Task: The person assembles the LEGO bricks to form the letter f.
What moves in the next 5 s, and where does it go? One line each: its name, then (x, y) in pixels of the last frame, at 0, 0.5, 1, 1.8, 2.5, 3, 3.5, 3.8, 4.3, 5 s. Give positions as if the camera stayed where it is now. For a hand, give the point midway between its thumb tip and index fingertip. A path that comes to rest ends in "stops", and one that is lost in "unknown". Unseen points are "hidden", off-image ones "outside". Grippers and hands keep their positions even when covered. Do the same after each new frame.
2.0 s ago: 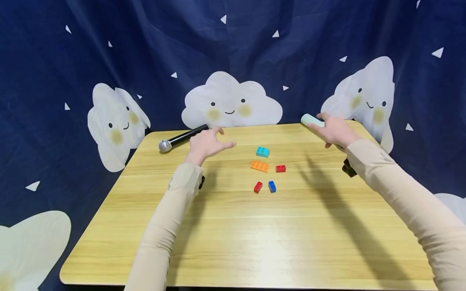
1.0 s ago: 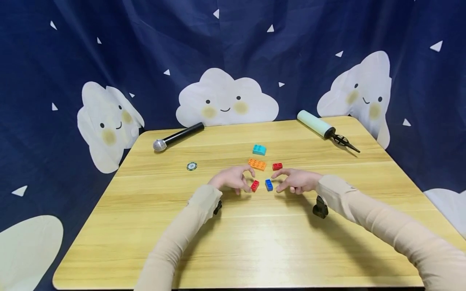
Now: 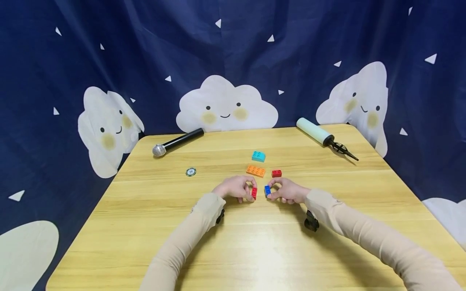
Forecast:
blue LEGO brick: (267, 191) (264, 189) (258, 189) stops
right hand: (267, 193) (264, 191) (257, 192) stops

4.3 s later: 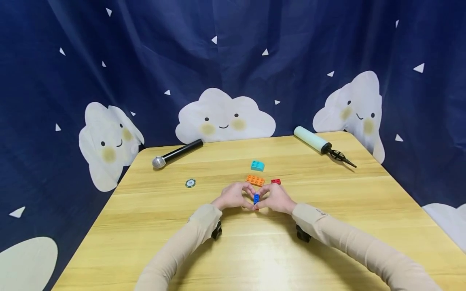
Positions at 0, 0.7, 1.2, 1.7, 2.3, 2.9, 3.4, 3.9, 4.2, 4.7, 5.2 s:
orange LEGO plate: (256, 179) (256, 179) (256, 179) (256, 179) (256, 179) (256, 179) (255, 181) (256, 182) (254, 182) (251, 186) (257, 194)
left hand: (254, 203) (255, 203) (255, 205) (256, 206) (256, 206) (245, 186) (250, 181) (251, 184) (249, 183) (245, 189) (251, 195)

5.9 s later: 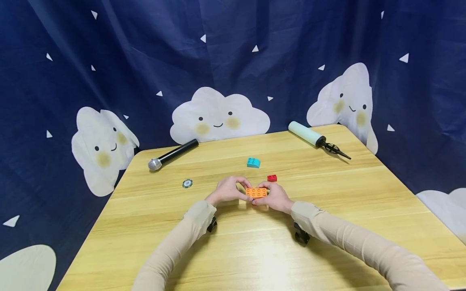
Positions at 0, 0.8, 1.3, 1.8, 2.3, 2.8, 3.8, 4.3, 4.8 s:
small red LEGO brick: (272, 178) (272, 178) (272, 178) (272, 178) (272, 178) (272, 178) (267, 176) (261, 181) (254, 189)
right hand: (252, 198) (252, 197) (252, 197) (253, 197) (271, 191) (276, 182) (265, 178) (258, 184) (251, 193)

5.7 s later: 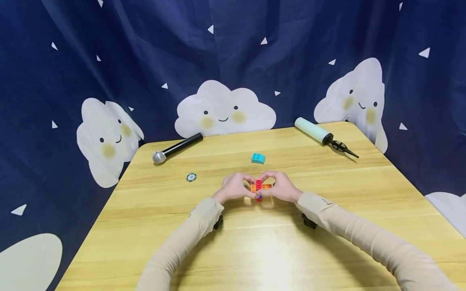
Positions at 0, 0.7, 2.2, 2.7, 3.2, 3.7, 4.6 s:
right hand: (256, 189) (257, 190) (257, 191) (256, 189) (256, 188) (256, 189) (265, 177)

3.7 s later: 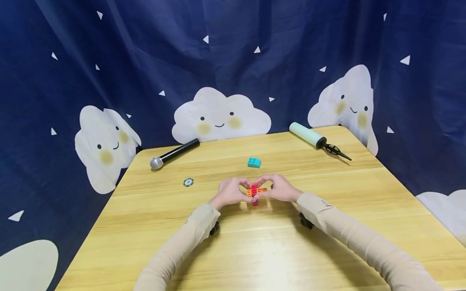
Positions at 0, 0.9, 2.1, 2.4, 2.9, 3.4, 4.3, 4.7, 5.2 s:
turquoise LEGO brick: (254, 162) (254, 162) (254, 164) (255, 178) (256, 183) stops
right hand: (252, 191) (260, 179) (253, 166) (255, 178) (255, 184) stops

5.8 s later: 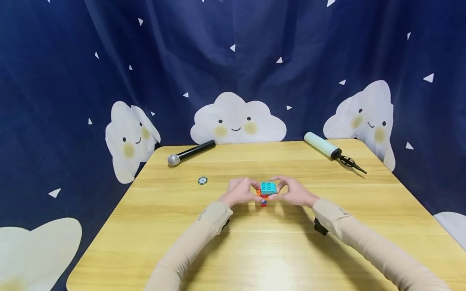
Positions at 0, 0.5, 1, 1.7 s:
small red LEGO brick: (264, 205) (265, 207) (266, 205) (270, 196)
blue LEGO brick: (264, 202) (265, 203) (266, 202) (269, 190)
orange LEGO plate: (264, 196) (267, 197) (268, 196) (270, 184)
small red LEGO brick: hidden (265, 197) (265, 196) (268, 180)
turquoise LEGO brick: (269, 188) (269, 189) (270, 189) (272, 175)
left hand: (262, 196) (263, 197) (258, 198) (262, 186)
right hand: (268, 190) (272, 198) (274, 197) (277, 185)

